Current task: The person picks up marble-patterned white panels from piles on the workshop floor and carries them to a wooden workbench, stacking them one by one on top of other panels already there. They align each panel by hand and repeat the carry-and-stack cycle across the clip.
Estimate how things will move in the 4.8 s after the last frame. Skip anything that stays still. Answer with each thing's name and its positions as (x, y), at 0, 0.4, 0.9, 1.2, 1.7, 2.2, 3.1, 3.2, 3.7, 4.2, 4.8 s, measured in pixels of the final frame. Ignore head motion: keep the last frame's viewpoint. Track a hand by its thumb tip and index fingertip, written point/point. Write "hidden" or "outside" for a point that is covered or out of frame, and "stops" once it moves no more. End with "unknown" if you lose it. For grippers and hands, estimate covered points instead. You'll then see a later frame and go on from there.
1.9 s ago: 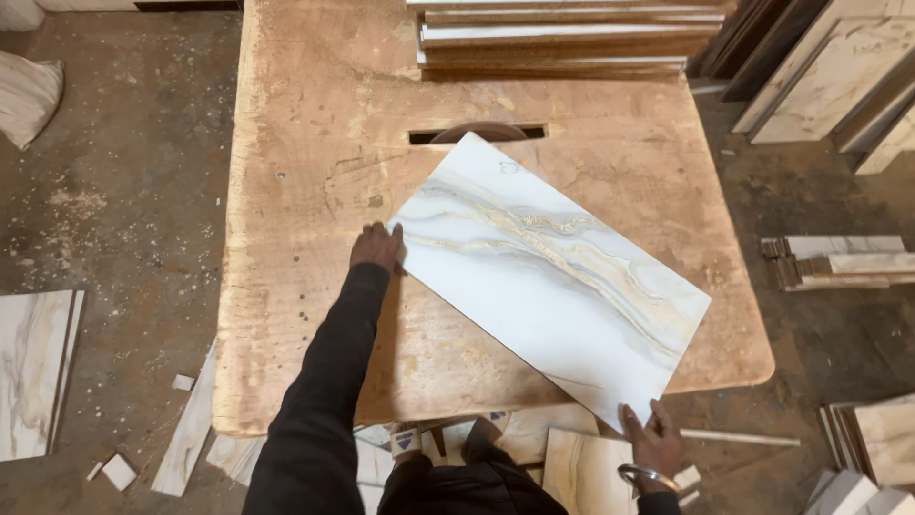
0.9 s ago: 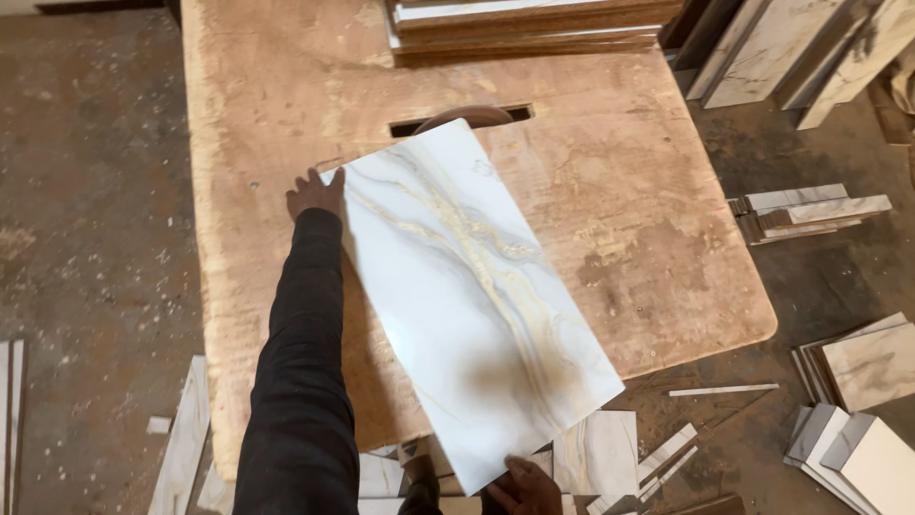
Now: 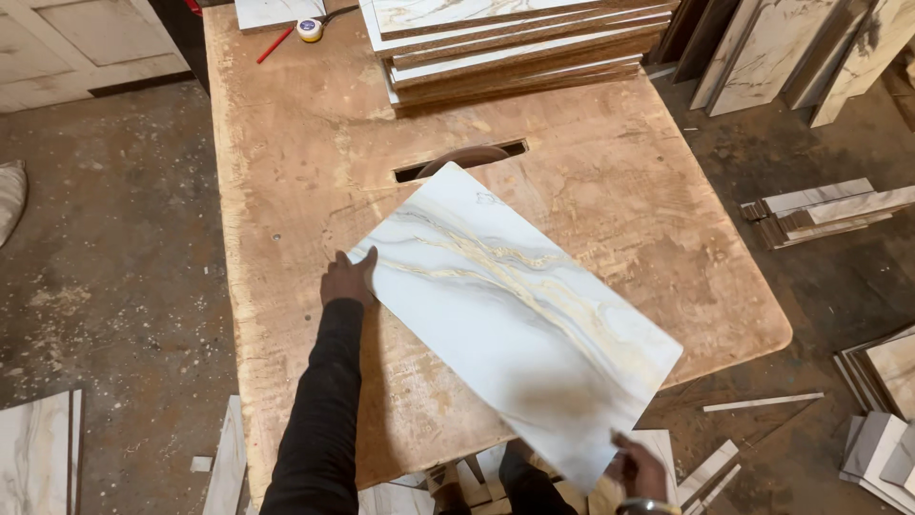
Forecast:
white marble-patterned panel with gold veins: (510, 310) (554, 280) (562, 299) (520, 312) (435, 333) (431, 330) (384, 312) (371, 307) (346, 286) (377, 318) (475, 324)
left hand: (367, 293)/(376, 242) (421, 322)/(412, 272) (458, 421)/(437, 377) (448, 465)/(417, 431) (422, 510)/(371, 489) (453, 495)/(412, 490) (321, 482)/(295, 452) (285, 470)/(267, 435) (256, 426)/(220, 388) (353, 470)/(306, 452) (569, 483)/(521, 455)
right hand: (618, 425)/(609, 426) (663, 361)/(685, 356) (661, 317)/(707, 292) (614, 301)/(648, 266) (522, 278)/(537, 230) (500, 250)/(503, 203) (474, 262)/(485, 217) (466, 265)/(480, 217) (452, 275)/(472, 224) (477, 269)/(482, 219) (523, 220)/(508, 181)

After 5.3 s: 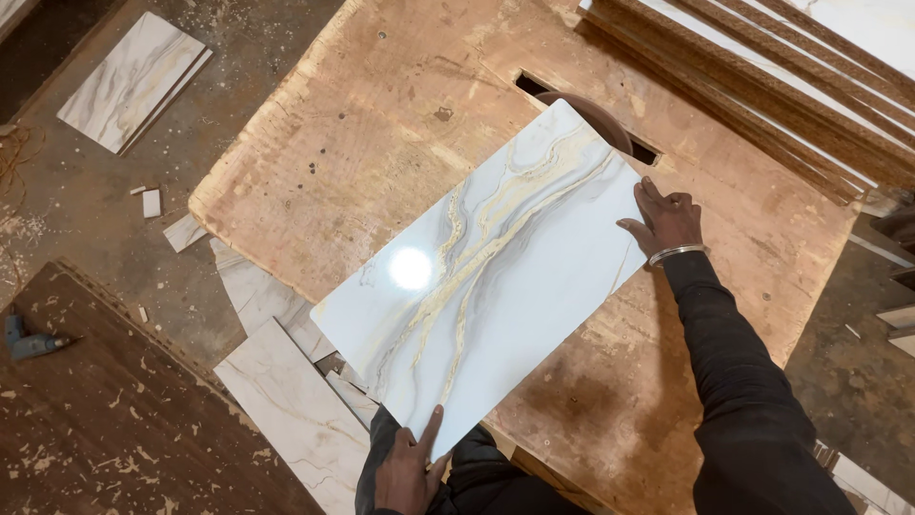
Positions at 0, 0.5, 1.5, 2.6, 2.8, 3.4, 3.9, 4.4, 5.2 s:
white marble-patterned panel with gold veins: (483, 275) (447, 249) (400, 120) (409, 180) (420, 212) (500, 278) (509, 281) (477, 298) (410, 296)
left hand: (444, 461)/(435, 407) (339, 393)/(344, 346) (235, 104)/(269, 75) (247, 258)/(241, 193) (278, 335)/(268, 272) (451, 444)/(459, 406) (476, 446)/(489, 424) (401, 429)/(389, 400) (244, 368)/(249, 365)
right hand: (612, 223)/(632, 180) (582, 240)/(613, 204) (489, 218)/(535, 205) (535, 240)/(570, 212) (561, 243)/(588, 210) (643, 215)/(649, 187) (654, 206)/(658, 179) (621, 256)/(643, 221) (548, 267)/(585, 261)

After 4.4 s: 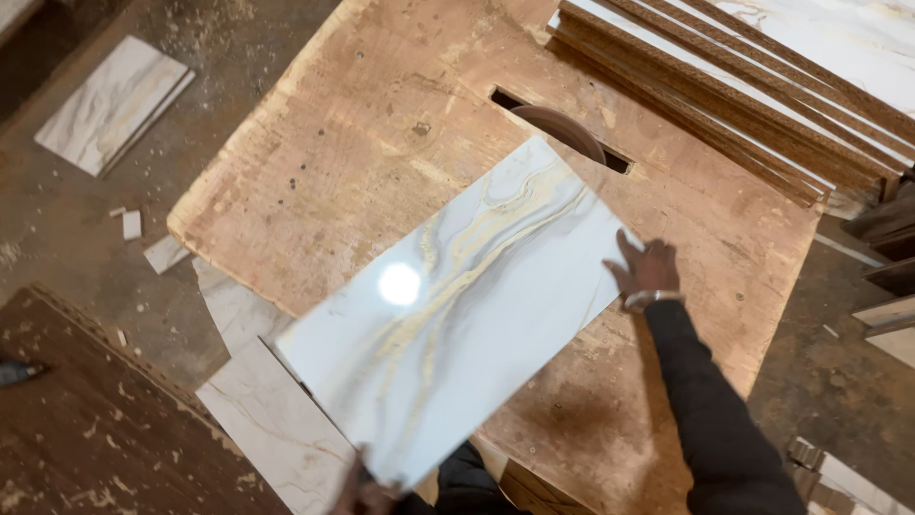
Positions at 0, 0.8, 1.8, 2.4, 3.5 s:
white marble-patterned panel with gold veins: (460, 308) (393, 307) (104, 195) (28, 89) (46, 71)
left hand: (388, 443)/(375, 414) (226, 386)/(231, 383) outside outside (8, 149)/outside
right hand: (599, 262)/(618, 228) (528, 274)/(564, 268) (230, 89)/(283, 121) (120, 3)/(159, 16) (164, 82)/(189, 83)

